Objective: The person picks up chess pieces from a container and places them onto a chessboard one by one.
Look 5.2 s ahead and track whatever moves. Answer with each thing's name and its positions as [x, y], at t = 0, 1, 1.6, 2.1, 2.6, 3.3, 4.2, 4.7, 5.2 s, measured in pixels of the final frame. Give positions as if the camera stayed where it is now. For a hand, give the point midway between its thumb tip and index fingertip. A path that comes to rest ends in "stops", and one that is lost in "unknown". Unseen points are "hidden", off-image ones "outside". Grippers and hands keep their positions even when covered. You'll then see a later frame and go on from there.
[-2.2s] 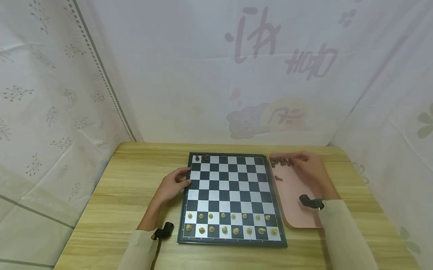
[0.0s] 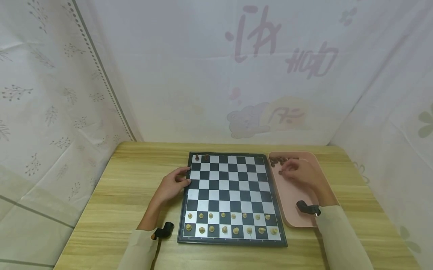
dark brown chess bishop: [280, 173] [279, 168] [265, 158] [245, 156] [227, 155] [216, 158] stops
right hand: [292, 172] [288, 169] [272, 160] [251, 155] [235, 157] [224, 160] [230, 157] [254, 154] [280, 152]

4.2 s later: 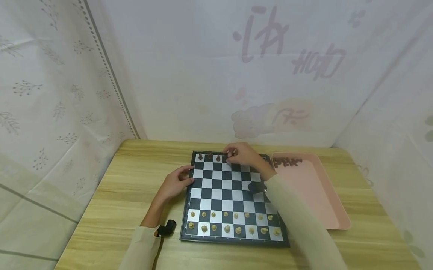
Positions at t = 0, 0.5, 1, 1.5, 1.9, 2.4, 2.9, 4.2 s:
right hand: [233, 157] [257, 154] [283, 153] [294, 157] [290, 158] [287, 157] [284, 157] [281, 160]

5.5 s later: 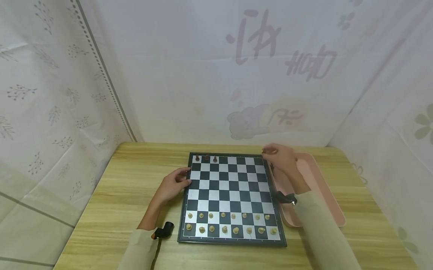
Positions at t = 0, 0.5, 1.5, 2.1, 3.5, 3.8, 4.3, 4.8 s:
dark brown chess queen: [265, 151] [248, 150] [225, 157] stops
right hand: [272, 152] [255, 152] [232, 159] [233, 159] [293, 155] [300, 157] [294, 161] [294, 162]

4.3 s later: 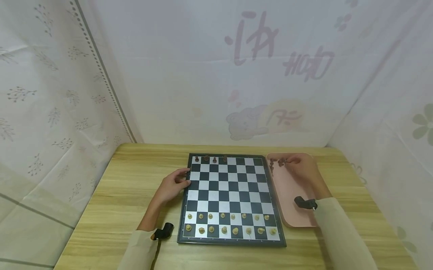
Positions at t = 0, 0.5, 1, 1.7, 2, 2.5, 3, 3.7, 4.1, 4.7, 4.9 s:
dark brown chess king: [287, 161] [285, 161] [283, 158] [278, 153] [272, 151] [259, 150] [246, 151] [234, 158] stops
right hand: [294, 162] [294, 164] [293, 158] [283, 158] [278, 155] [266, 153] [253, 153] [241, 160] [245, 160] [267, 156] [276, 156]

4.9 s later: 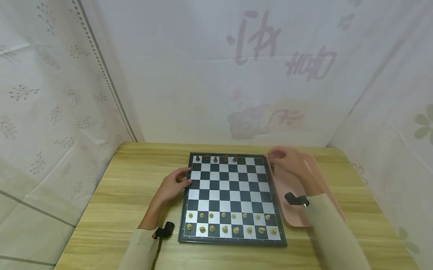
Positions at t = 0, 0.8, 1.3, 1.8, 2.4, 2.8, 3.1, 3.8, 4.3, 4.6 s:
right hand: [277, 156] [285, 161] [285, 164] [292, 161] [285, 159] [285, 161] [291, 162] stops

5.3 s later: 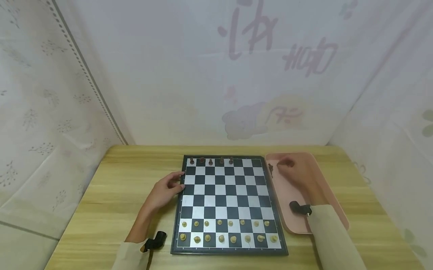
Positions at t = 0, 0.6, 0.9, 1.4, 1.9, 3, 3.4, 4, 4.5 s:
dark brown chess bishop: [279, 165] [279, 165] [279, 164] [278, 159] [269, 157] [259, 156] [253, 154] [242, 157] [239, 161]
right hand: [289, 164] [288, 163] [287, 163] [286, 161] [279, 158] [267, 156] [260, 155] [250, 159] [246, 163]

